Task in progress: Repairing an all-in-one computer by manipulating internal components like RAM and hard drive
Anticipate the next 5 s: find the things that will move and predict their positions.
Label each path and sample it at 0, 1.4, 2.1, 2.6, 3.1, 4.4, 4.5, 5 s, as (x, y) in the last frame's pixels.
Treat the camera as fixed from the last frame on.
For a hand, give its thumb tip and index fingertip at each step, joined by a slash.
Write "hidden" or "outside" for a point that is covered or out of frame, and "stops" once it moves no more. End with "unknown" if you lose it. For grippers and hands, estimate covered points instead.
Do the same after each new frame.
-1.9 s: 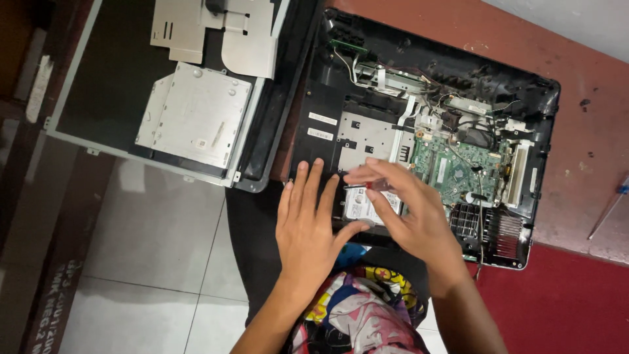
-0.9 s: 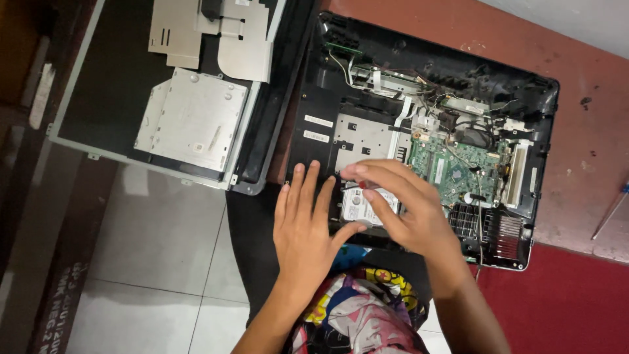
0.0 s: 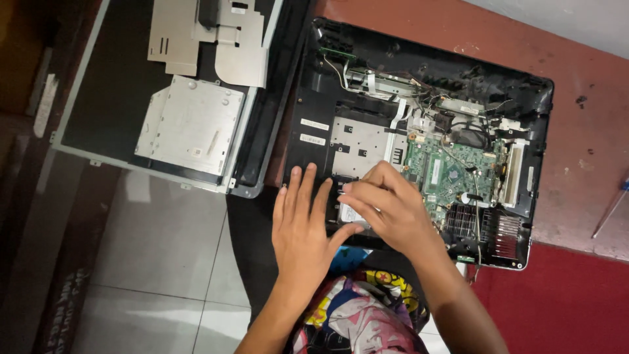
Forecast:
screwdriver with clear red handle: (356, 190) (359, 193) (360, 191) (361, 201) hidden (362, 199) (392, 203) (531, 221)
right hand: (344, 199)/(349, 187) (353, 199)/(350, 184) (343, 197)/(353, 183) (344, 200)/(351, 189) (353, 205)/(349, 196) (351, 198)/(346, 185) (357, 198)/(347, 188) (352, 202)/(346, 191)

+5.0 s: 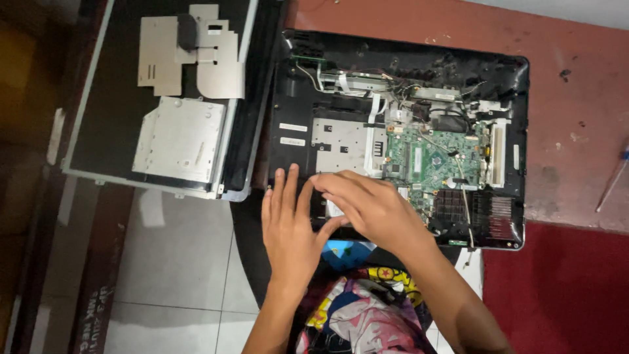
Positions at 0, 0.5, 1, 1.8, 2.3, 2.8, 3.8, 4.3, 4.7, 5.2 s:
screwdriver with clear red handle: (504, 197) outside (626, 198) (612, 210) (617, 209) (531, 230) (436, 244) stops
left hand: (346, 221)/(311, 182) (391, 220)/(370, 188) (574, 149)/(578, 141) (575, 132)/(577, 133) (570, 161)/(573, 160) (406, 213)/(399, 200) (349, 242)/(341, 240) (356, 248)/(347, 243) stops
right hand: (322, 194)/(315, 183) outside outside (628, 218)/outside outside (559, 234)/(587, 225) (461, 244)/(494, 235) (462, 245)/(493, 235) (459, 246)/(494, 233) (457, 247)/(494, 232)

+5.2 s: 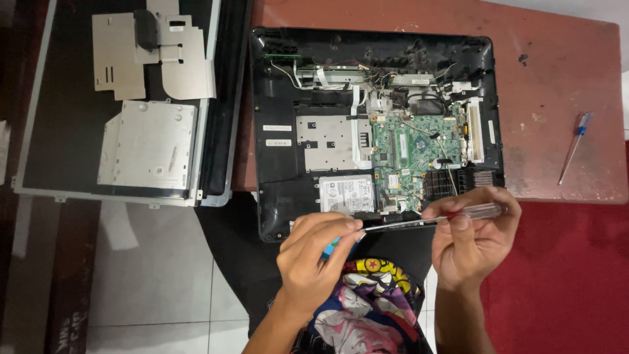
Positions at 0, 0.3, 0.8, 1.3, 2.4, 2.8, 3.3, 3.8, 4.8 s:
screwdriver with clear red handle: (437, 218) (434, 221) (422, 214) (369, 187) (348, 182) (346, 183) (348, 186) (347, 187) (346, 203)
tiny screw: (362, 229) (359, 228) (350, 222) hidden hidden hidden hidden hidden hidden
left hand: (361, 229)/(354, 228) (358, 228)/(352, 227) (351, 222)/(345, 221) (338, 207)/(331, 194) (336, 204)/(326, 187) (335, 204)/(324, 188) (337, 202)/(322, 188) (338, 201)/(316, 189) (320, 203)/(318, 188)
right hand: (458, 214)/(491, 194) (452, 219)/(489, 198) (434, 212)/(461, 204) (365, 189)/(390, 164) (345, 180)/(358, 160) (344, 180)/(356, 163) (345, 182)/(356, 164) (348, 184)/(358, 167) (337, 203)/(348, 192)

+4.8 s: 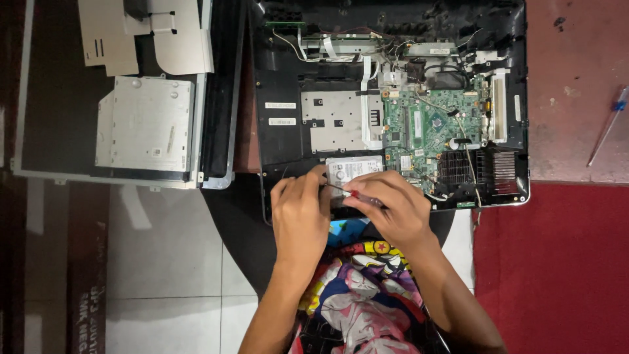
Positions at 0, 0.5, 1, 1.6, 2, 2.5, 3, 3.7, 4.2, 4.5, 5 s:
screwdriver with clear red handle: (354, 194) (354, 186) (353, 196) (358, 187) (346, 179) (338, 173) hidden hidden hidden hidden hidden
left hand: (327, 190)/(324, 175) (319, 185)/(325, 169) (322, 188)/(324, 172) (322, 190)/(317, 173) (320, 191)/(319, 172) (327, 198)/(308, 178) (348, 179)/(354, 176) (336, 184)/(345, 176) (339, 192)/(356, 188) (350, 192)/(354, 194) (345, 195)/(356, 193)
right hand: (344, 193)/(355, 182) (344, 188)/(352, 176) (346, 197)/(354, 187) (350, 186)/(361, 170) (337, 179)/(341, 163) (324, 172)/(334, 168) (344, 178)/(343, 179) (331, 194)/(324, 181) (334, 194)/(330, 183) (327, 193)/(323, 184) (331, 201)/(324, 188)

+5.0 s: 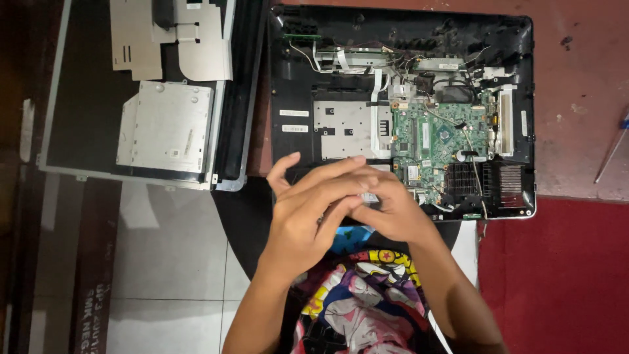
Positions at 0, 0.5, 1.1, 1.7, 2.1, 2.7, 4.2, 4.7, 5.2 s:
screwdriver with clear red handle: hidden hidden hidden hidden hidden hidden (615, 128) (556, 110) (556, 110)
left hand: (357, 194)/(369, 192) (359, 196)/(371, 194) (358, 200)/(366, 195) (357, 203)/(361, 202) (364, 200)/(360, 198) (321, 177)/(312, 161) (328, 160)/(329, 151) (286, 165)/(280, 158) (218, 174)/(125, 143)
right hand: (341, 201)/(335, 189) (345, 202)/(336, 188) (342, 200)/(338, 190) (340, 196)/(350, 194) (341, 196)/(344, 193) (340, 203)/(338, 182) outside/(626, 137) (583, 148)/(576, 141) unknown

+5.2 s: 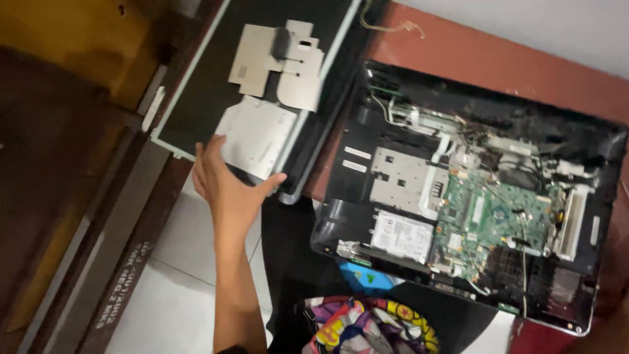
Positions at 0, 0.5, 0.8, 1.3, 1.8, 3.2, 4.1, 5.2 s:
silver slim optical drive: (255, 138) (249, 165) (250, 188) (229, 183) (226, 173) (343, 168) (345, 171) (338, 172)
open black all-in-one computer chassis: (470, 197) (470, 197) (470, 197) (459, 194) (453, 196) (445, 194) (456, 194) (457, 201)
left hand: (280, 183)/(222, 138) (258, 199)/(213, 179) (264, 223)/(229, 198) (238, 206)/(175, 219) (231, 207)/(206, 205) (321, 164)/(317, 137) (324, 163)/(319, 145) (318, 164)/(312, 149)

